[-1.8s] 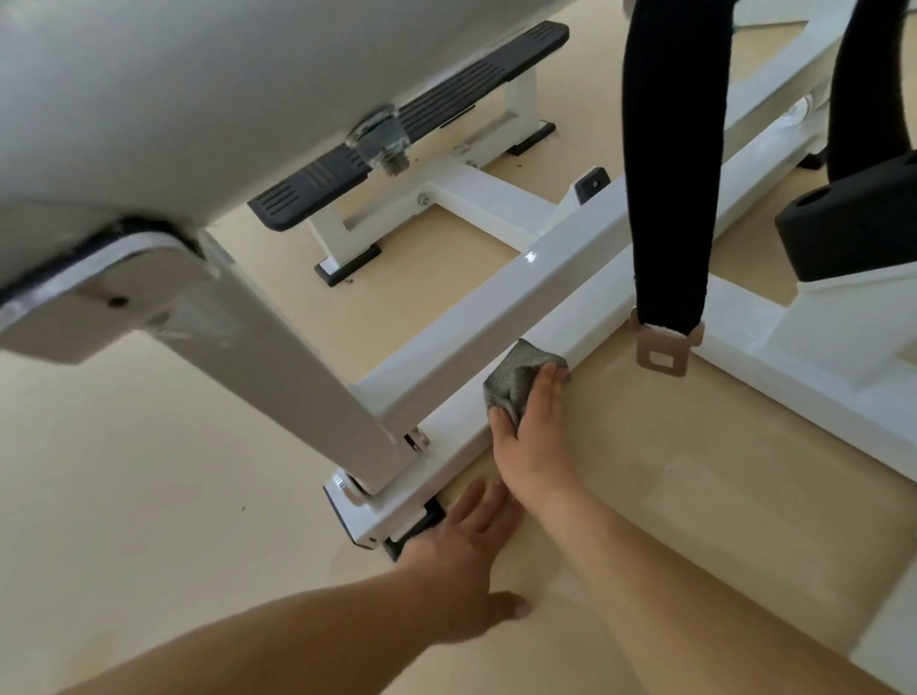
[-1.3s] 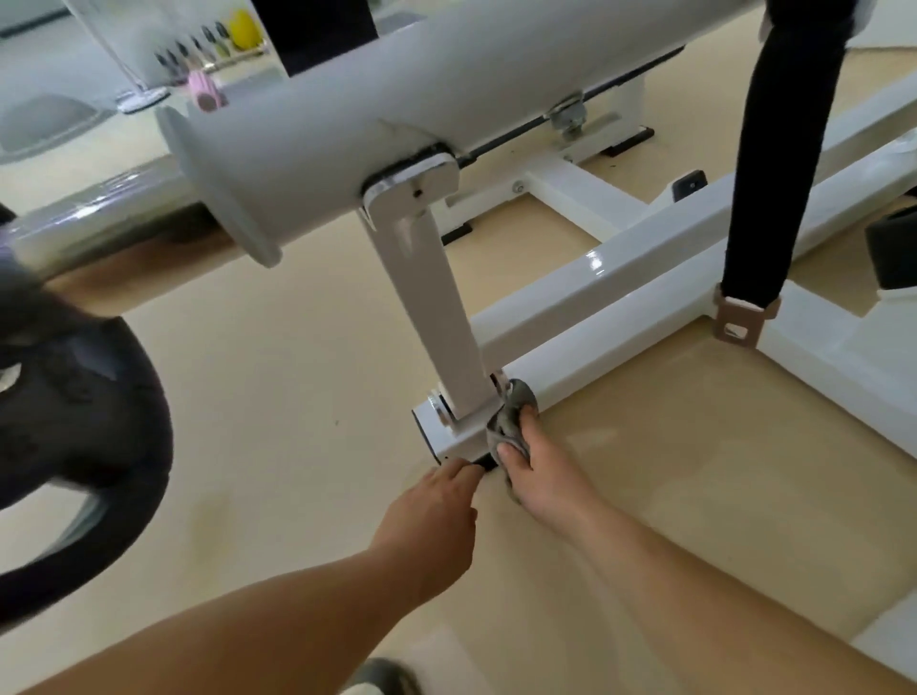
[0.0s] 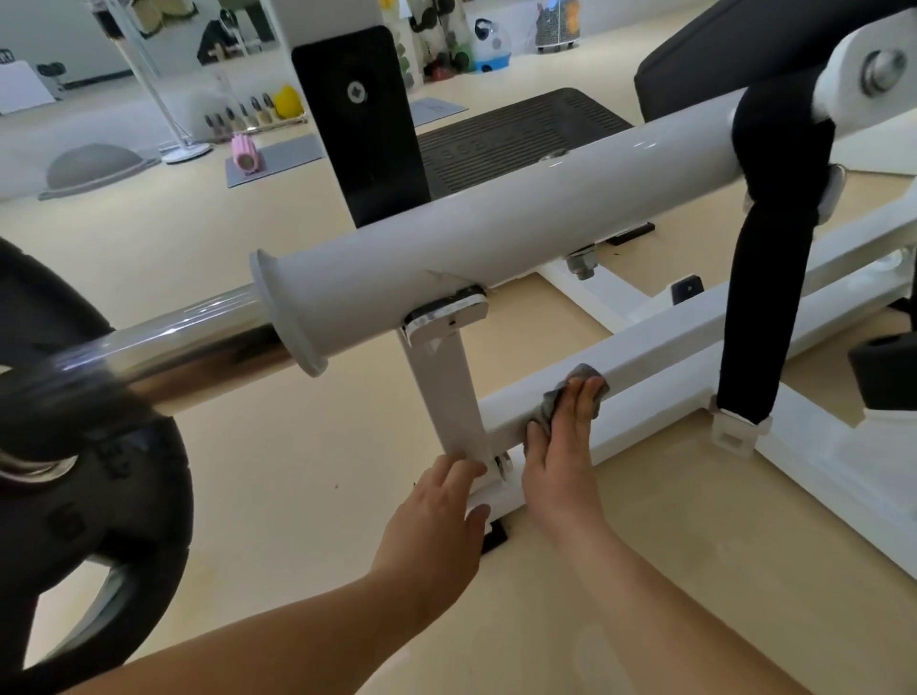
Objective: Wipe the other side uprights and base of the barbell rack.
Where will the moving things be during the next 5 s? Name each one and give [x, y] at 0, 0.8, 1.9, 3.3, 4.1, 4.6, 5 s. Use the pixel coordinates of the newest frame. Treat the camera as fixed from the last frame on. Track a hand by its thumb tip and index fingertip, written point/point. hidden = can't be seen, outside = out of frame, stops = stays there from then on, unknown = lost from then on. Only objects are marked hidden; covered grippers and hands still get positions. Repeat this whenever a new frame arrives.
gray cleaning cloth: [570, 393] [547, 512] [578, 378] [604, 391] [537, 463] [519, 573] [439, 492]
left hand: [484, 496]/[488, 464] [534, 556]/[520, 466] [555, 445]/[610, 396] [572, 451]/[637, 418] [504, 492]/[543, 477] [519, 515]/[536, 498] [428, 458]/[439, 469]
right hand: [531, 419]/[578, 376] [543, 484]/[527, 451] [720, 389]/[779, 369] [780, 420]/[780, 417] [677, 487]/[667, 527] [556, 497]/[490, 527] [582, 541]/[566, 562]

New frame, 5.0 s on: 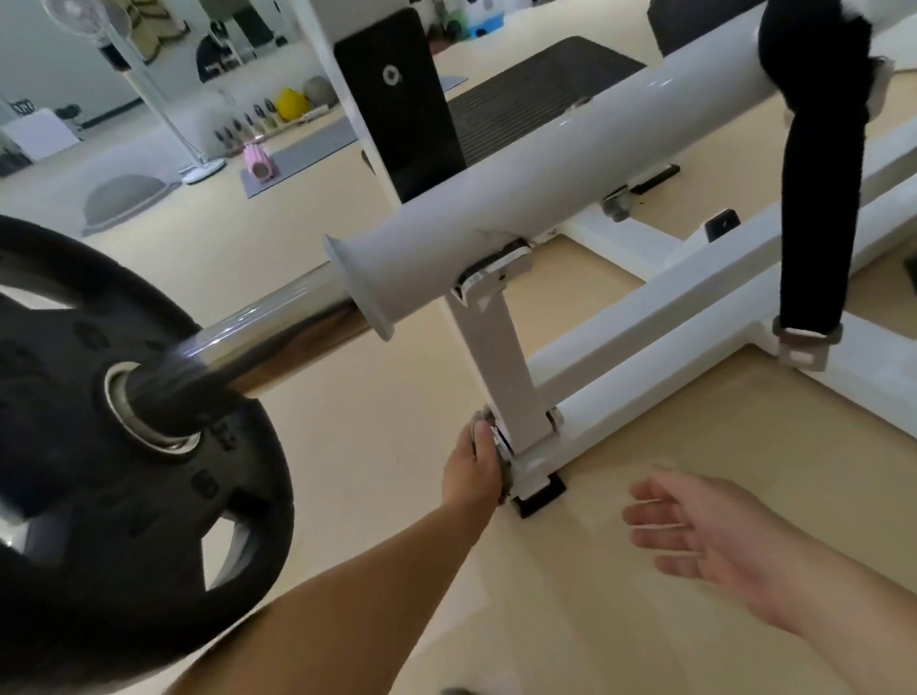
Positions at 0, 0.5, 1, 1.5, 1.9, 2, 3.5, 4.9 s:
gray cleaning cloth: [497, 451] [493, 456] [556, 515] outside outside outside hidden hidden
left hand: [483, 421]/[494, 431] [509, 471]/[480, 432] [555, 528]/[557, 480] outside outside outside unknown
right hand: [642, 477]/[629, 498] [626, 456]/[614, 464] [635, 481]/[629, 470] outside unknown

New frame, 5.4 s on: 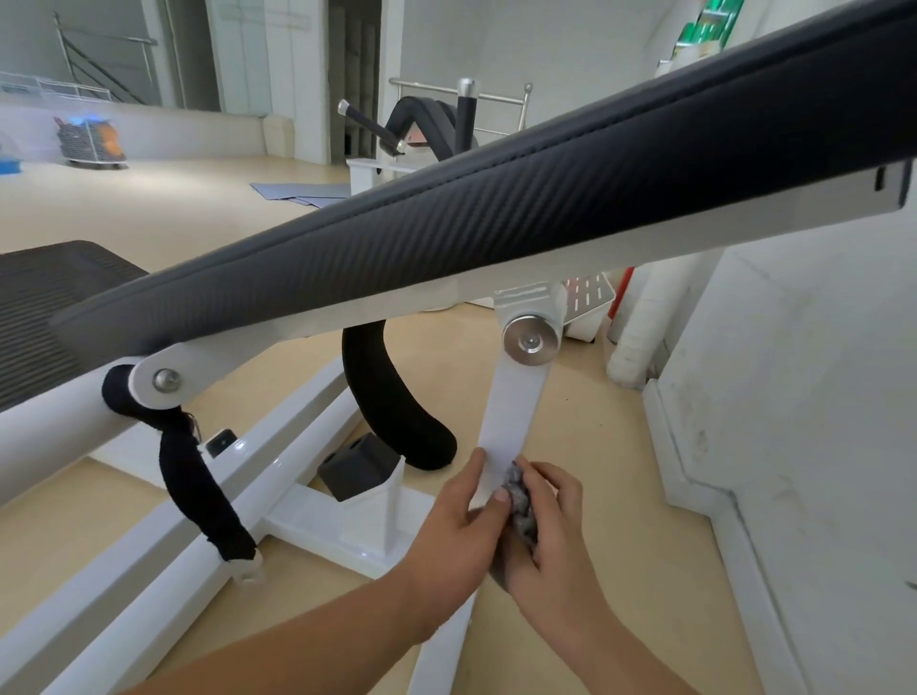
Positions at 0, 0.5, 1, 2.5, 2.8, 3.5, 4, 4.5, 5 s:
gray cleaning cloth: [516, 513] [510, 390] [520, 455] [475, 529] [457, 553] [427, 485] [424, 499] [422, 506] [366, 550]
left hand: [506, 483]/[489, 440] [505, 394]/[486, 355] [506, 465]/[471, 421] [497, 570]/[446, 571] [460, 552]/[431, 552] [434, 488]/[414, 484] [420, 499]/[407, 498] [422, 498]/[412, 503] [360, 547]/[369, 535]
right hand: [501, 523]/[509, 463] [583, 443]/[570, 429] [578, 440]/[564, 440] [539, 521]/[546, 502] [516, 525]/[516, 534] [525, 530]/[522, 556] [517, 507]/[520, 500] [519, 528]/[533, 576] [446, 605]/[464, 649]

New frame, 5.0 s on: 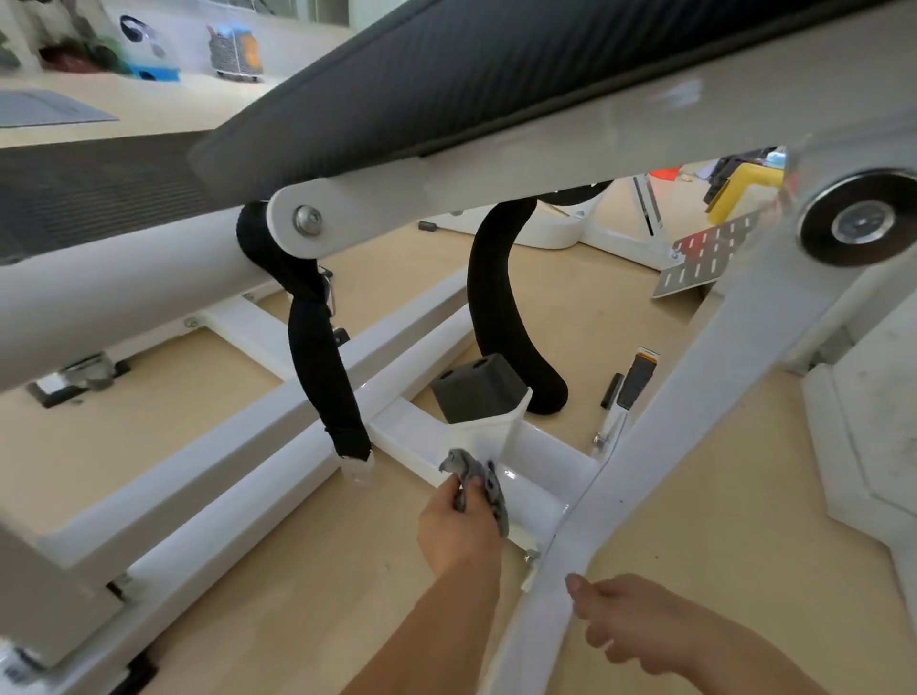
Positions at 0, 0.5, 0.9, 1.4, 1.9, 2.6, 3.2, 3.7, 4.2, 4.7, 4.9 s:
gray cleaning cloth: [477, 483] [460, 457] [465, 463] [460, 469] [456, 465] [464, 460] [537, 545] [695, 573] [671, 475] [818, 374] outside
left hand: [469, 478]/[484, 467] [491, 434]/[458, 426] [491, 439]/[448, 429] [483, 450]/[444, 444] [479, 449]/[448, 439] [484, 442]/[458, 438] [526, 547]/[543, 534] [591, 516]/[611, 519] [666, 403]/[650, 378] [815, 303]/[856, 289] [909, 248]/[883, 226]
right hand: [568, 568]/[583, 622] [538, 564]/[538, 551] [537, 556]/[534, 572] [531, 581]/[536, 553] [536, 568]/[537, 558] [558, 540]/[557, 531] [612, 518]/[585, 545] [715, 521]/[703, 518] [703, 442]/[702, 404] [908, 347]/[842, 297] outside

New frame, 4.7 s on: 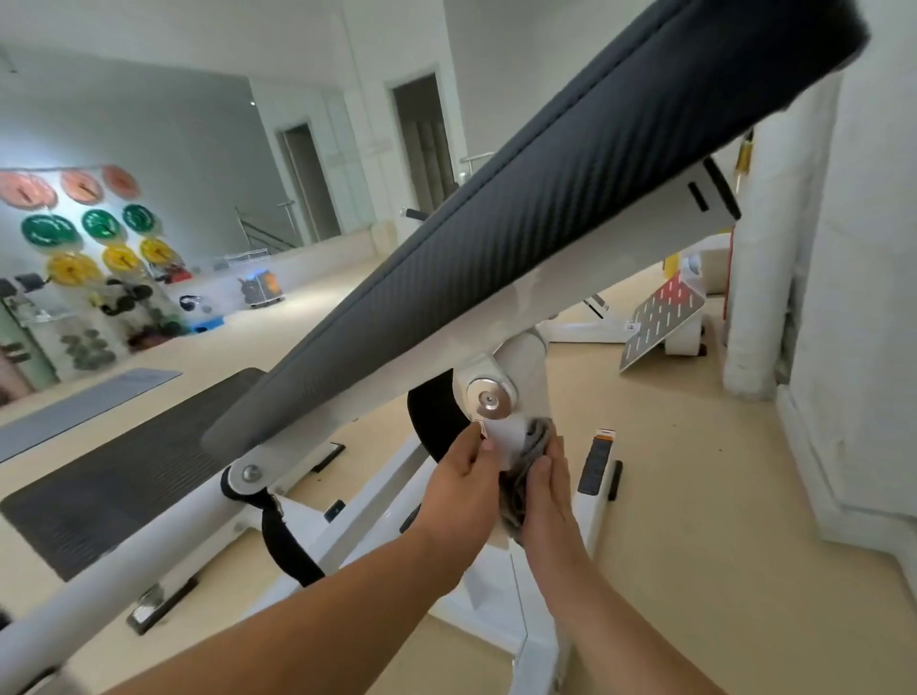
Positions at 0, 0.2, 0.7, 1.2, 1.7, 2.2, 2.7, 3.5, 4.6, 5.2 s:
gray cleaning cloth: [521, 473] [508, 408] [508, 420] [508, 435] [537, 533] [541, 559] [527, 539] [544, 635] [541, 644] [580, 656]
left hand: [491, 440]/[513, 424] [489, 414]/[502, 394] [486, 452]/[479, 422] [482, 473]/[506, 458] [505, 532]/[536, 536] [498, 529]/[523, 532] [504, 547]/[537, 542] [504, 588]/[499, 576] [514, 655]/[488, 616] [567, 648]/[577, 628]
right hand: [535, 451]/[542, 415] [531, 372]/[521, 345] [530, 404]/[535, 368] [525, 427]/[539, 384] [544, 520]/[550, 472] [555, 548]/[555, 502] [531, 538]/[559, 500] [540, 601]/[569, 563] [544, 611]/[567, 573] [570, 618]/[562, 594]

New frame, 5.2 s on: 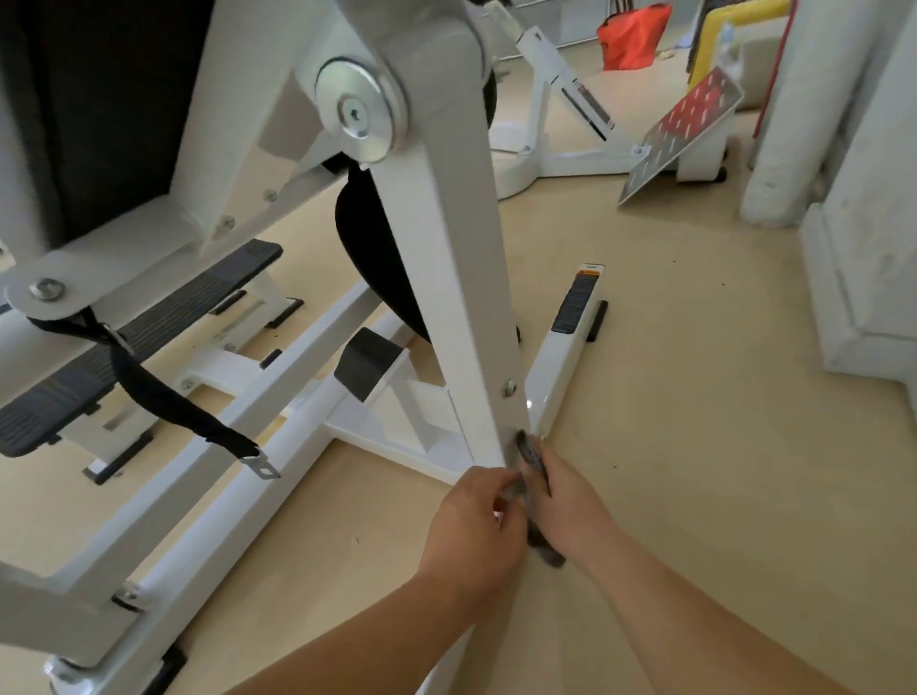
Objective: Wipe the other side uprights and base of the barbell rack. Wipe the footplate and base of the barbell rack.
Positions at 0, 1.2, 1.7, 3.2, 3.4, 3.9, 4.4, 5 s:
gray cleaning cloth: [533, 494] [509, 479] [541, 442] hidden hidden hidden hidden outside
left hand: [513, 490]/[527, 468] [437, 456]/[449, 466] [477, 424]/[474, 406] unknown
right hand: [524, 458]/[518, 434] [517, 421]/[502, 423] [533, 416]/[515, 391] unknown

